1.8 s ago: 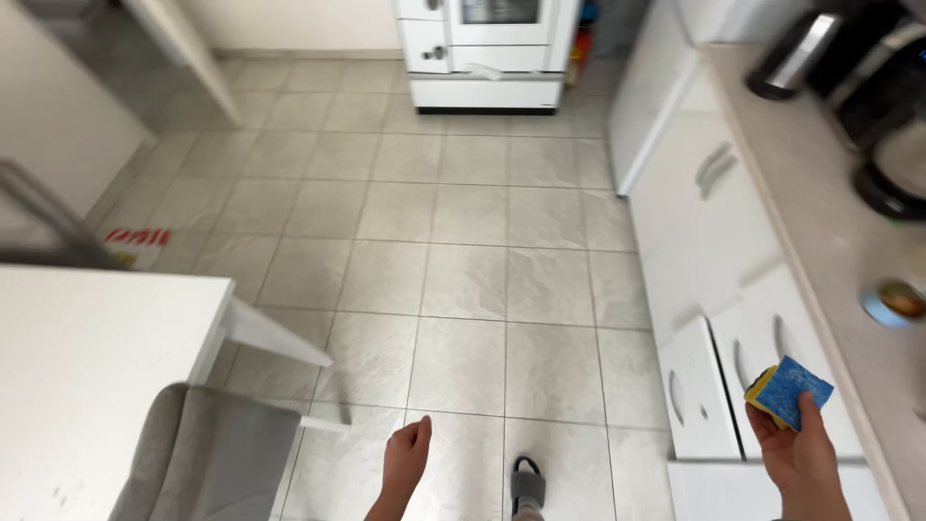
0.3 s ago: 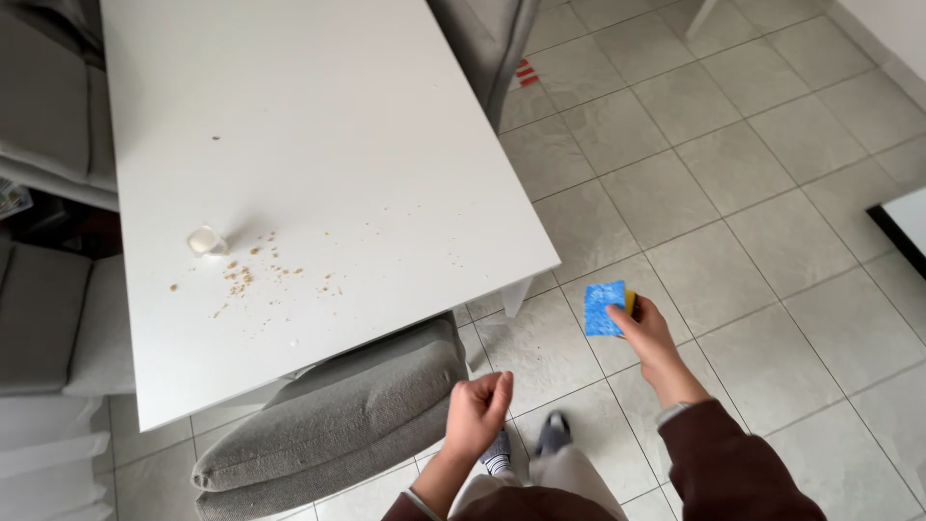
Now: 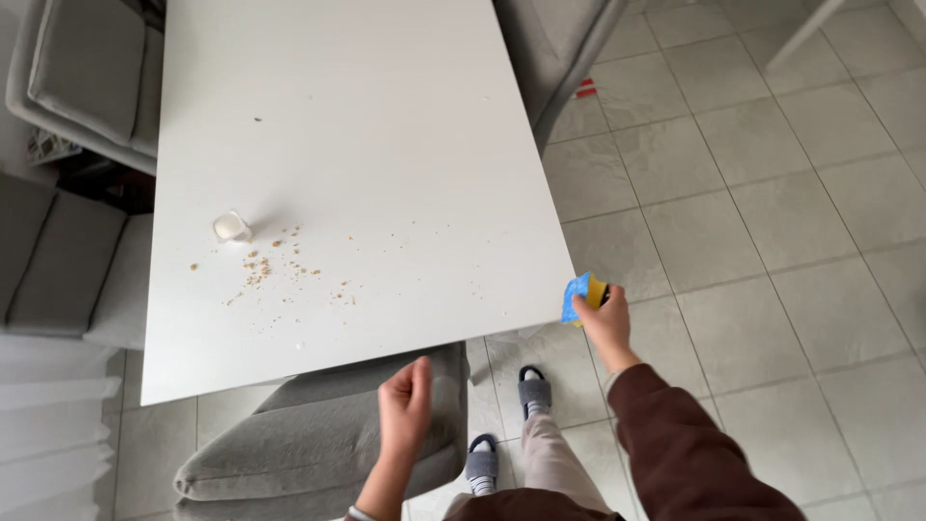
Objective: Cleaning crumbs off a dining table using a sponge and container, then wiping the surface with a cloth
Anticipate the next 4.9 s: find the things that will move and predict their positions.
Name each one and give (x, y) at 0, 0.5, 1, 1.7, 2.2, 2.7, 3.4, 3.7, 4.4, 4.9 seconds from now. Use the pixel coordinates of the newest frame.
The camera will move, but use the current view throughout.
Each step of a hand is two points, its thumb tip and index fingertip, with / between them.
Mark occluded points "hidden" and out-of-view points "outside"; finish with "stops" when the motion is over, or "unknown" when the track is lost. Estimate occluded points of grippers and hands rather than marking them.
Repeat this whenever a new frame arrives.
blue and yellow sponge: (583, 297) (500, 255) (495, 230) (460, 239) (470, 229) (490, 209) (497, 173) (486, 152) (468, 156) (465, 120)
left hand: (423, 362)/(412, 397) (403, 326)/(404, 359) (414, 320)/(418, 351) (406, 310)/(409, 342) (405, 308)/(405, 341) (411, 309)/(413, 340) (438, 270)/(446, 299) (472, 230)/(481, 257) (477, 243)/(494, 262) (465, 281)/(485, 299)
right hand: (576, 298)/(596, 293) (492, 258)/(511, 250) (489, 236)/(504, 228) (460, 241)/(470, 240) (467, 230)/(480, 233) (486, 214)/(503, 223) (493, 178)/(506, 174) (487, 153)/(494, 150) (468, 156)/(471, 153) (471, 121)/(476, 120)

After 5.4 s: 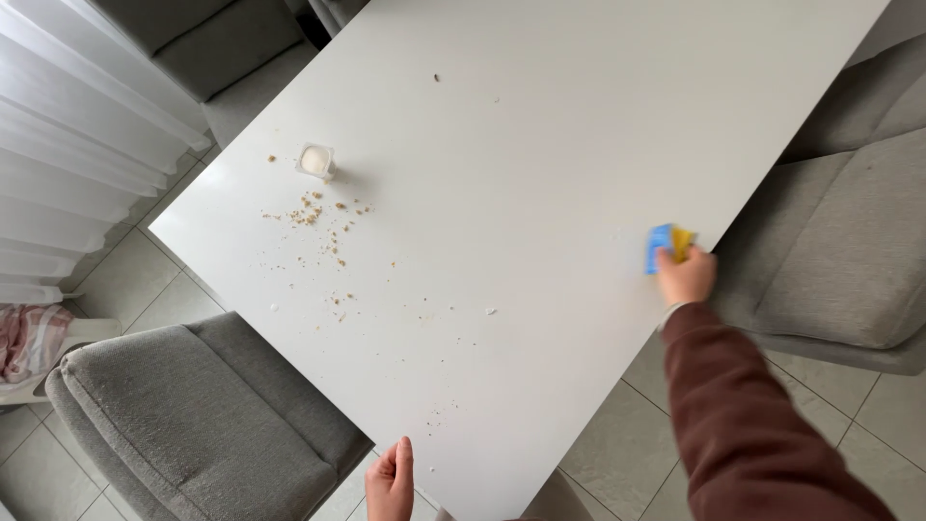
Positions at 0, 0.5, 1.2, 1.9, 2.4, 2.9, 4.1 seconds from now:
blue and yellow sponge: (667, 246) (484, 297) (634, 211) (704, 142) (478, 251) (603, 181) (640, 75)
left hand: (404, 441)/(394, 479) (392, 443)/(381, 480) (415, 440)/(425, 476) (472, 399)/(481, 431) (478, 382)/(481, 417) (458, 417)/(463, 453) (481, 353)/(498, 381)
right hand: (661, 249)/(676, 253) (484, 306)/(492, 298) (629, 213)/(643, 212) (701, 142)/(714, 154) (484, 263)/(484, 248) (597, 185)/(612, 186) (637, 75)/(653, 78)

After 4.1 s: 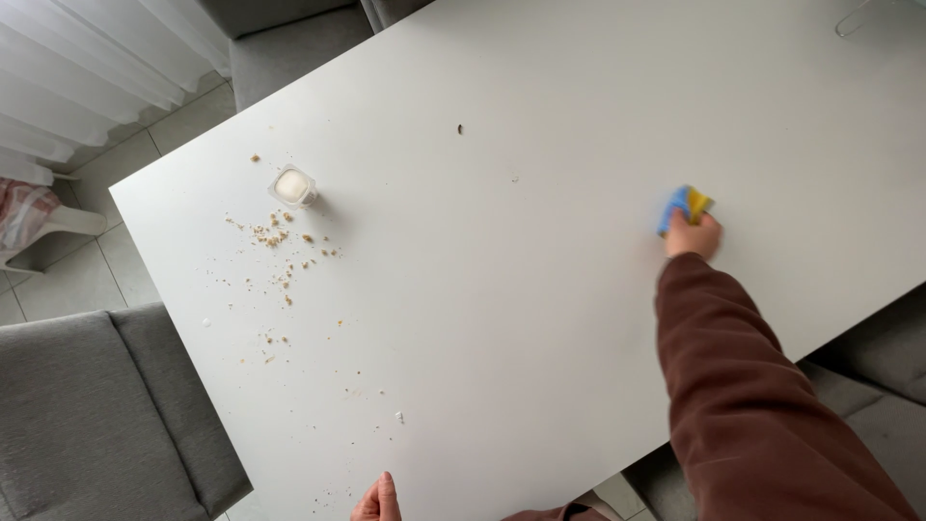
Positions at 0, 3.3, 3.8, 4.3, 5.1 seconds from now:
blue and yellow sponge: (683, 208) (221, 497) outside outside outside
left hand: (383, 475)/(388, 516) outside outside outside outside
right hand: (679, 208)/(696, 216) (190, 505)/(199, 485) outside outside outside

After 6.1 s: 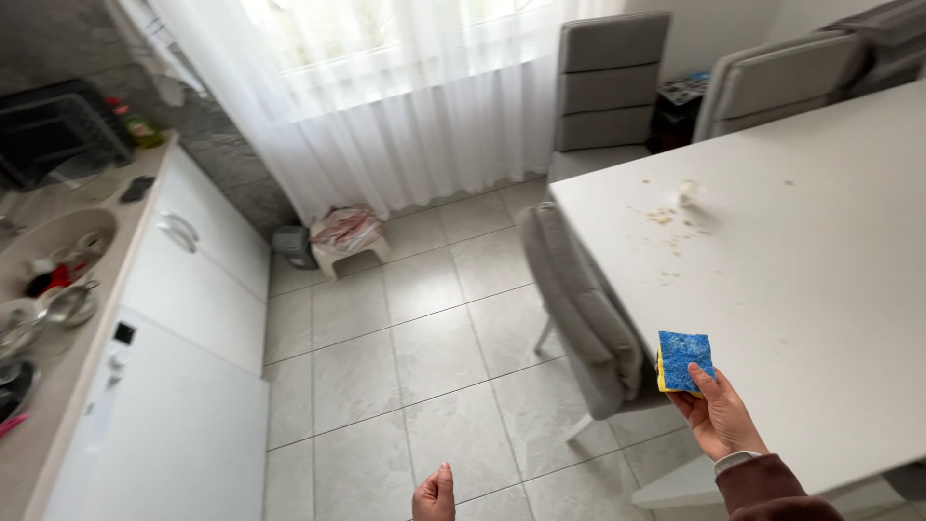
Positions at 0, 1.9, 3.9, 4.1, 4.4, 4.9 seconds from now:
blue and yellow sponge: (684, 362) outside (781, 228) (850, 210) (790, 228) (817, 263)
left hand: (445, 465)/(441, 499) (669, 367)/(670, 390) unknown
right hand: (693, 366)/(683, 355) outside (803, 235)/(786, 222) (860, 220)/(860, 207) (809, 238)/(801, 221) (825, 266)/(826, 260)

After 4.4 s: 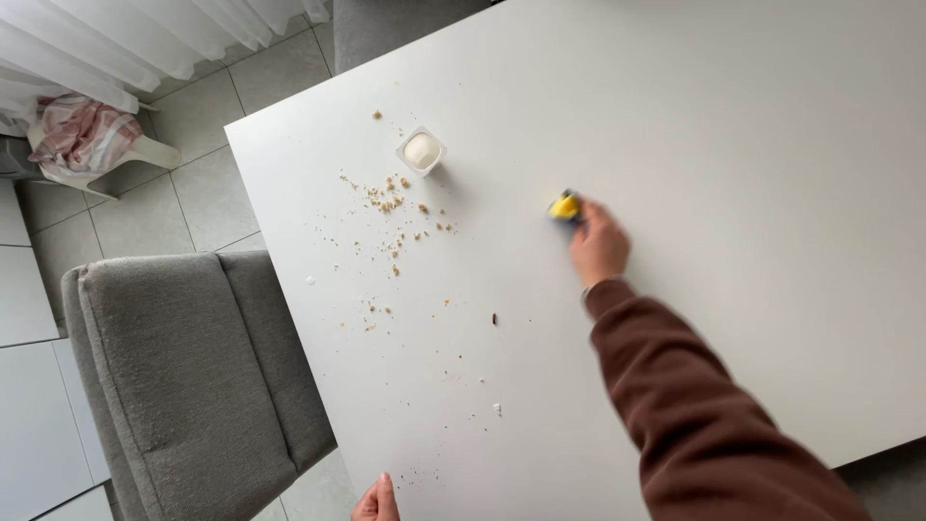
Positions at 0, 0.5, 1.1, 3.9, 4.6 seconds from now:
blue and yellow sponge: (564, 208) (565, 291) (489, 324) (473, 322) (441, 337)
left hand: (383, 476)/(384, 517) (358, 494)/outside outside (96, 400)/(105, 439) (38, 381)/(54, 419)
right hand: (585, 228)/(581, 198) (570, 299)/(579, 284) (488, 329)/(497, 320) (471, 326)/(496, 320) (440, 342)/(458, 338)

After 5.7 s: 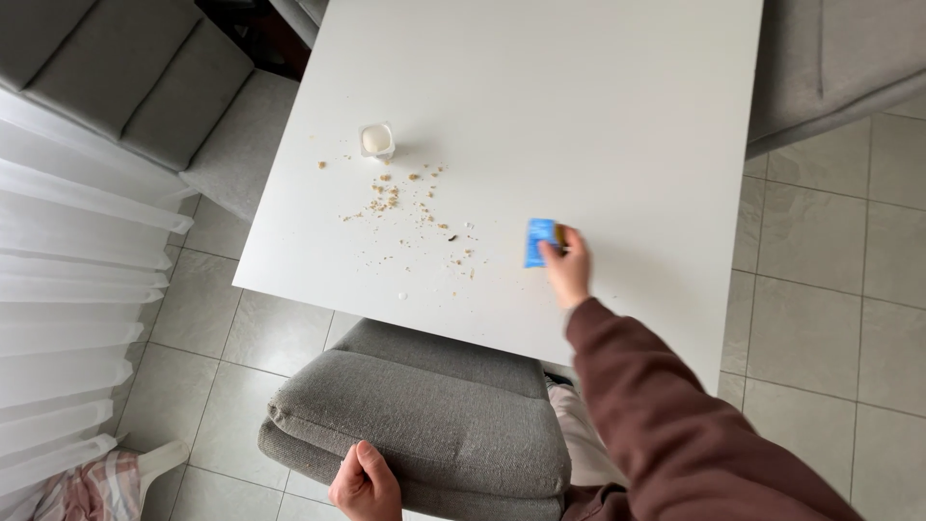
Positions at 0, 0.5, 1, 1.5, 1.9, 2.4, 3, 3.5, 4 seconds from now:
blue and yellow sponge: (544, 242) (605, 292) (598, 269) (653, 358) (501, 281) (584, 320) (490, 317) (400, 303) (335, 260)
left hand: (360, 445)/(373, 481) (357, 443)/(373, 472) (363, 445)/(378, 480) (359, 443)/(376, 474) (359, 442)/(371, 477) (359, 443)/(371, 475) (128, 490)/outside (31, 479)/(57, 515) (10, 344)/(17, 383)
right hand: (544, 243)/(554, 227) (608, 294)/(622, 281) (596, 272)/(608, 256) (649, 357)/(661, 347) (499, 281)/(506, 270) (579, 317)/(600, 311) (493, 316)/(515, 293) (406, 305)/(424, 287) (333, 256)/(349, 251)

